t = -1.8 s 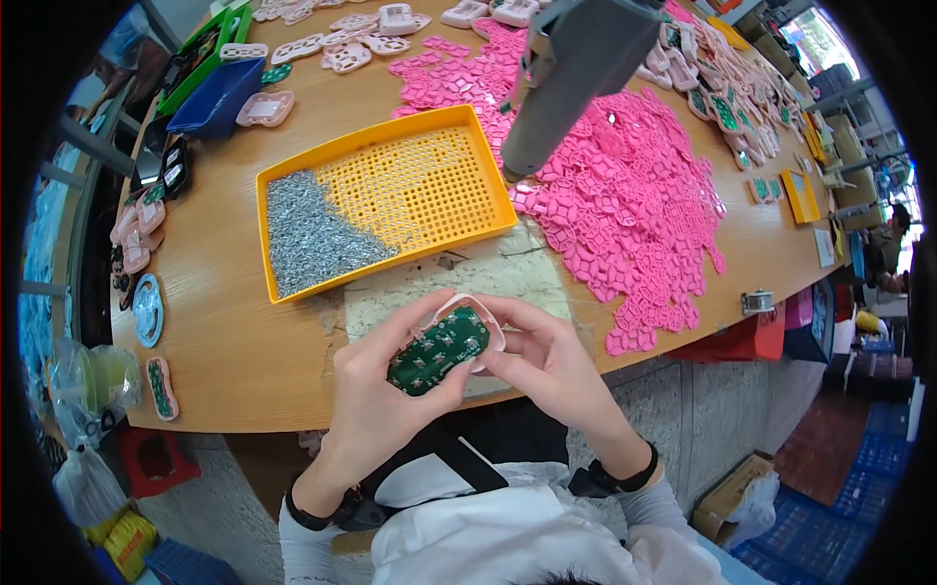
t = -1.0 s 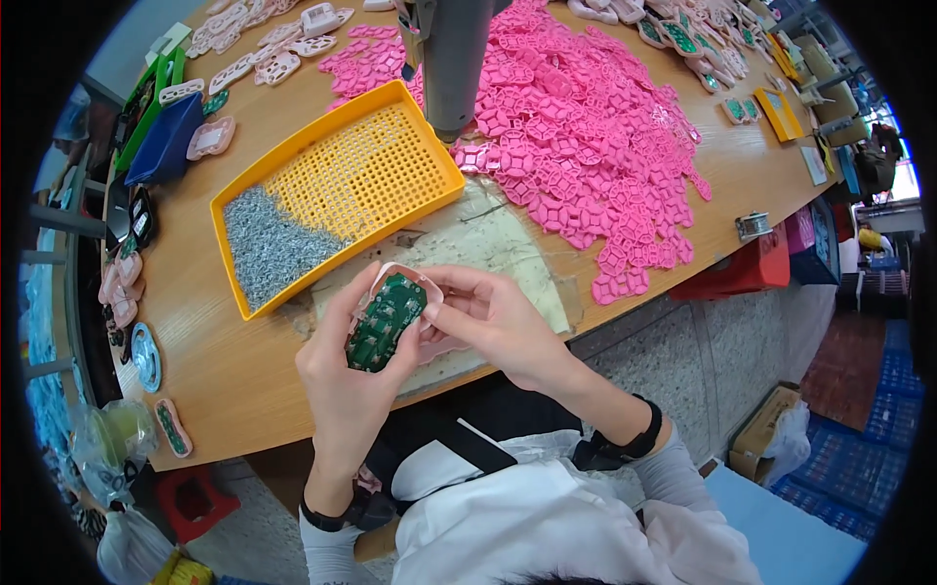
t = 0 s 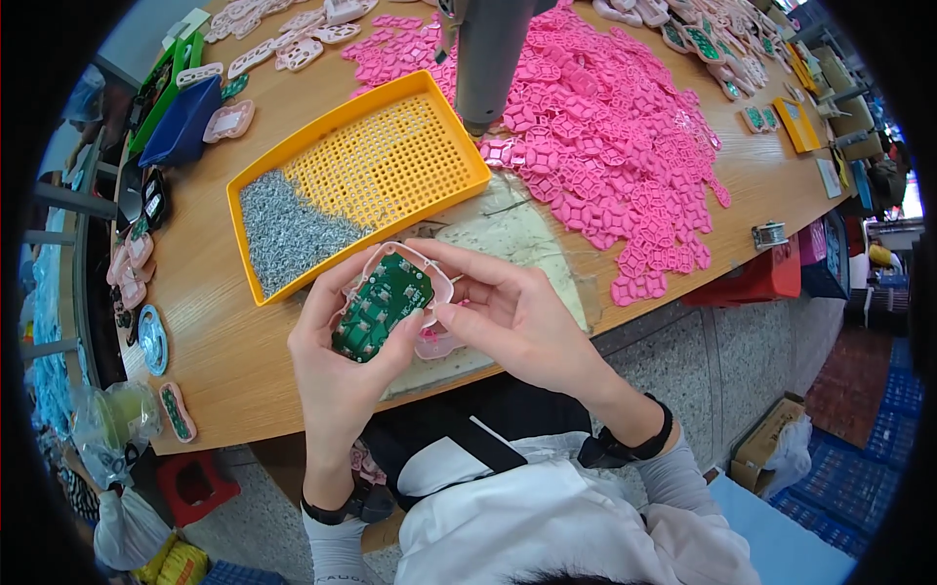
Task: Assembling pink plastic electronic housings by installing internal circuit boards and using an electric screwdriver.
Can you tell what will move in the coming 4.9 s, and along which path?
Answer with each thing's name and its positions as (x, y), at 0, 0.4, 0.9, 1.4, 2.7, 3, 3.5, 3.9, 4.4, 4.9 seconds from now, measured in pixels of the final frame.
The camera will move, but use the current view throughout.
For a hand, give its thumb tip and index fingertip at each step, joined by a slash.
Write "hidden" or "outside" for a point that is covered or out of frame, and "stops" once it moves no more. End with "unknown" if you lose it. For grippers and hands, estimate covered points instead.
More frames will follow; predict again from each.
pink back housing with green circuit board: (389, 303) (390, 303) (395, 302) (391, 295) (371, 283) (371, 283) (368, 281) (370, 283) (367, 280) (358, 401)
left hand: (419, 320)/(379, 253) (420, 316)/(378, 252) (425, 314)/(385, 254) (417, 305)/(381, 250) (396, 290)/(360, 240) (395, 292)/(361, 239) (393, 289)/(360, 238) (395, 289)/(357, 238) (391, 294)/(355, 236) (427, 414)/(310, 333)
right hand: (437, 316)/(414, 247) (436, 311)/(410, 247) (443, 312)/(408, 246) (431, 297)/(407, 245) (421, 291)/(394, 233) (416, 280)/(386, 239) (409, 280)/(386, 237) (410, 285)/(386, 235) (414, 298)/(390, 236) (411, 391)/(371, 361)

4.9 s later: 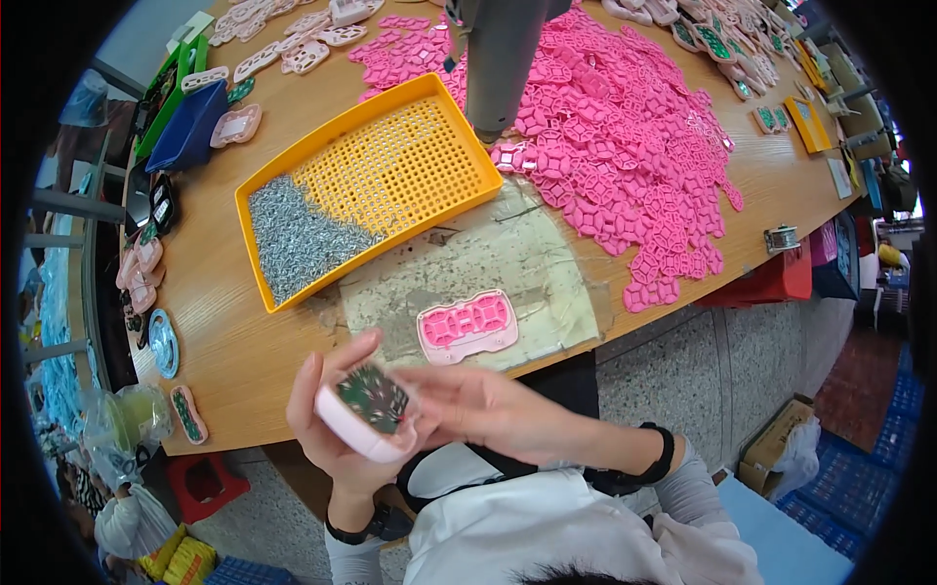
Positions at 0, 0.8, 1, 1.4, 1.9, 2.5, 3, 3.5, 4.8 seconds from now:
pink back housing with green circuit board: (370, 409) (476, 328) (477, 329) (471, 333) (476, 334) (464, 298) (459, 297) (462, 308) (491, 297)
pink front shell with bright pink buttons: (467, 325) hidden hidden hidden hidden (451, 274) (447, 282) (443, 290) hidden
grey electric screwdriver: (502, 47) (502, 47) (502, 47) (502, 47) (502, 47) (502, 47) (502, 47) (502, 47) outside
left hand: (439, 422)/(322, 343) (476, 363)/(481, 294) (477, 362)/(478, 294) (444, 375)/(426, 306) (452, 374)/(446, 318) (452, 345)/(448, 289) (461, 328)/(450, 288) (460, 349)/(466, 320) (503, 348)/(539, 285)
right hand: (423, 399)/(383, 368) (518, 355)/(512, 280) (507, 359)/(493, 287) (511, 353)/(493, 294) (517, 351)/(498, 295) (501, 314)/(479, 273) (479, 311)/(462, 275) (510, 333)/(486, 306) outside

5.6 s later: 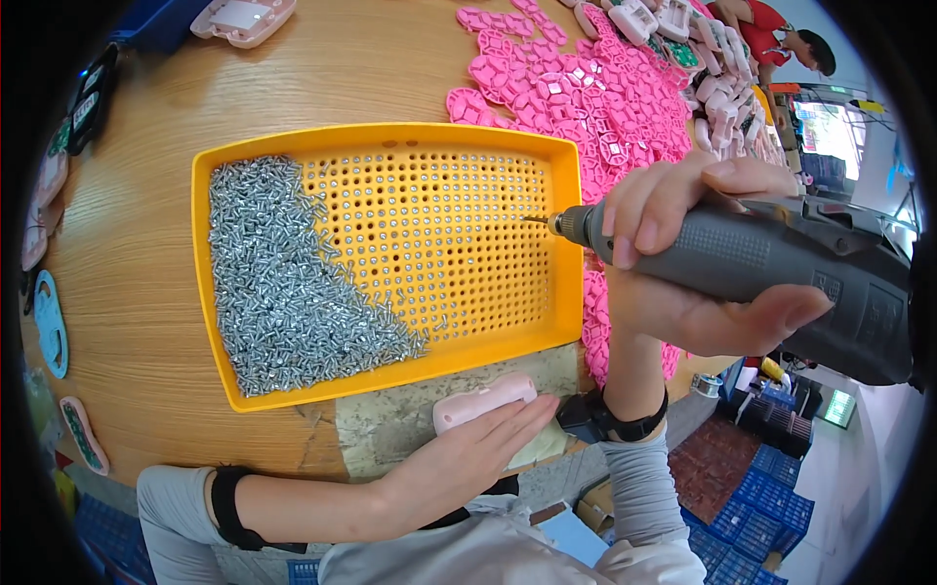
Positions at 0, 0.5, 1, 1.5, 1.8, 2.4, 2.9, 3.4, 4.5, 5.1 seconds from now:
grey electric screwdriver: (747, 260) (734, 255) (709, 480) (686, 480) (696, 495) (729, 274) (757, 342) (584, 561) (744, 304) (737, 275)
left hand: (491, 455)/(540, 409) (489, 458)/(539, 410) (502, 465)/(538, 411) (498, 467)/(533, 416) (492, 467)/(531, 418) (492, 460)/(539, 410) (500, 456)/(546, 408) (528, 450)/(558, 409) (492, 460)/(546, 406) (492, 456)/(539, 409)
right hand: (824, 336)/(737, 170) (823, 338)/(726, 162) (734, 572)/(728, 460) (665, 500)/(655, 471) (673, 535)/(662, 507) (809, 398)/(752, 180) (830, 493)/(845, 301) outside/(571, 564) (823, 431)/(774, 220) (813, 342)/(676, 140)

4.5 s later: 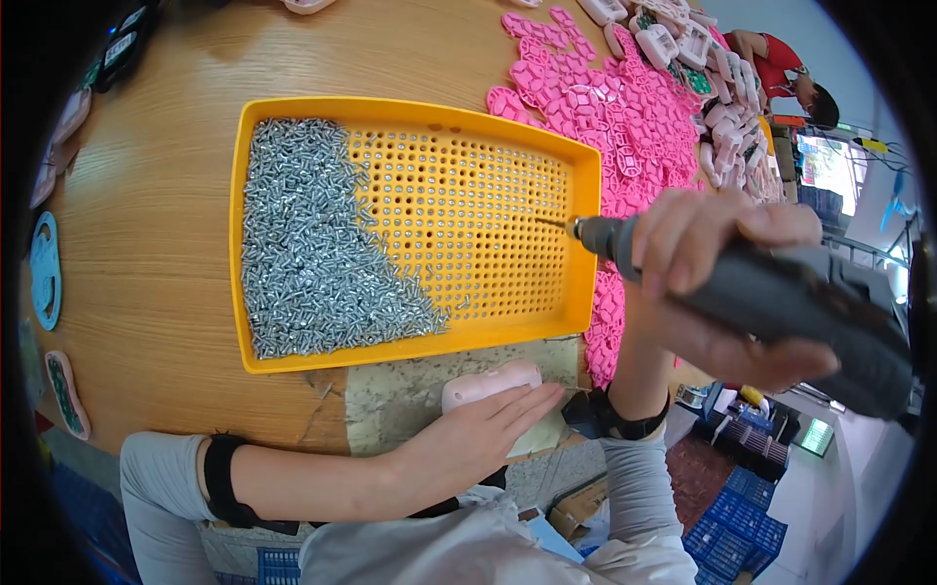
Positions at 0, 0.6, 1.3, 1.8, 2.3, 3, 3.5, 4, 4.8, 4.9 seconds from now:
grey electric screwdriver: (747, 290) (741, 261) (671, 512) (666, 509) (766, 328) (753, 249) (749, 250) (701, 502) (610, 545) (609, 546)
left hand: (489, 448)/(545, 397) (490, 444)/(538, 400) (493, 433)/(520, 401) (507, 436)/(510, 404) (486, 436)/(525, 403) (485, 435)/(529, 403) (464, 431)/(534, 390) (464, 444)/(530, 395) (471, 446)/(541, 392) (472, 443)/(542, 391)
right hand: (813, 405)/(774, 221) (803, 323)/(697, 155) (635, 528)/(643, 501) (616, 529)/(608, 510) (818, 408)/(801, 257) (809, 279)/(708, 145) (800, 284)/(714, 166) (743, 545)/(746, 515) (575, 574)/(565, 557) (577, 573)/(565, 554)

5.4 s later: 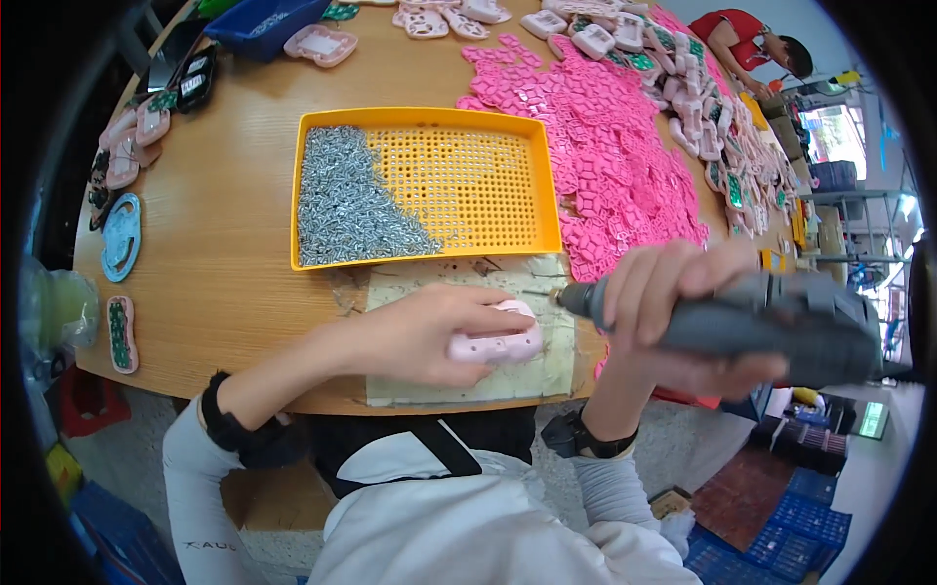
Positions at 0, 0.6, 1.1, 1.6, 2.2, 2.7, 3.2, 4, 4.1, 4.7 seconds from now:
pink back housing with green circuit board: (495, 335) (265, 476) hidden hidden hidden hidden hidden hidden hidden hidden
grey electric screwdriver: (725, 322) (673, 231) stops
green drink cup in clear plastic bag: (59, 312) (59, 312) (59, 312) (59, 312) (59, 312) (59, 312) (61, 312) (57, 322) (57, 321) (94, 358)
left hand: (475, 374)/(525, 330) (291, 503)/(275, 460) (294, 157)/(306, 167) (225, 200)/(212, 154) (219, 59)/(200, 51) (141, 272)/(128, 238) unknown
right hand: (773, 389)/(696, 284) (615, 291)/(629, 237) (680, 299)/(668, 301) (613, 320)/(617, 308) (586, 313)/(588, 301) (587, 306)/(588, 296) (588, 304)/(589, 294) (599, 301)/(604, 291) (599, 301)/(604, 291) (599, 306)/(605, 299)

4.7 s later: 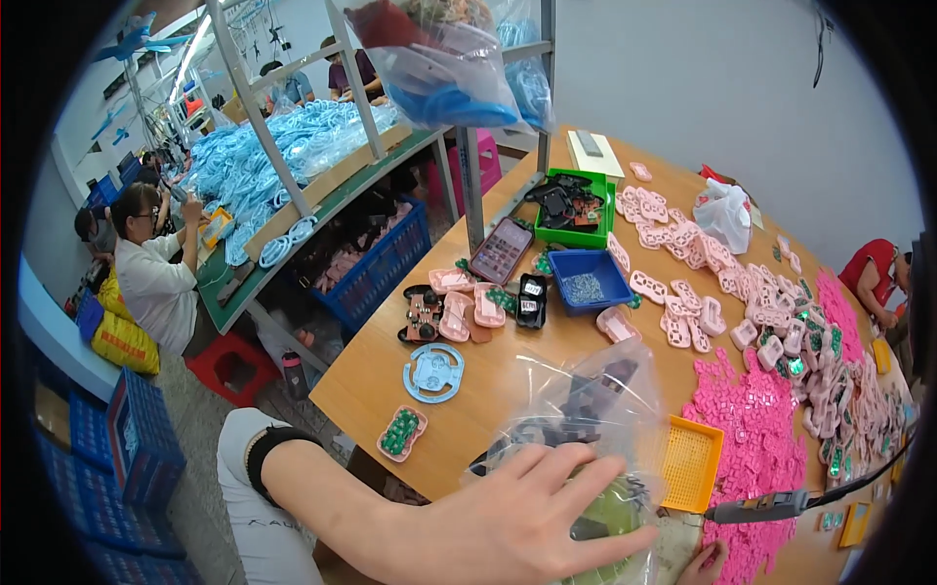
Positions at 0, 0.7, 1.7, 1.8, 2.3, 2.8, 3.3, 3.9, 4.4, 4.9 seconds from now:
green drink cup in clear plastic bag: (608, 512) (576, 502) (521, 508) (525, 510) (536, 515) (492, 497) (343, 346) (366, 368) stops
left hand: (540, 557)/(653, 539) (512, 552)/(625, 528) (474, 544)/(589, 525) (471, 552)/(592, 528) (471, 566)/(580, 537) (455, 553)/(530, 490) (354, 377)/(340, 314) (343, 405)/(329, 354) (670, 348)/(676, 318) (655, 306)/(656, 302)
right hand: (711, 546)/(716, 542) (713, 543)/(718, 539) (715, 540)/(719, 538) (714, 540)/(719, 538) (714, 541)/(721, 539) (714, 542)/(721, 540) (712, 546)/(721, 540) (733, 552)/(731, 545) (744, 418)/(770, 394) (761, 412)/(770, 400)

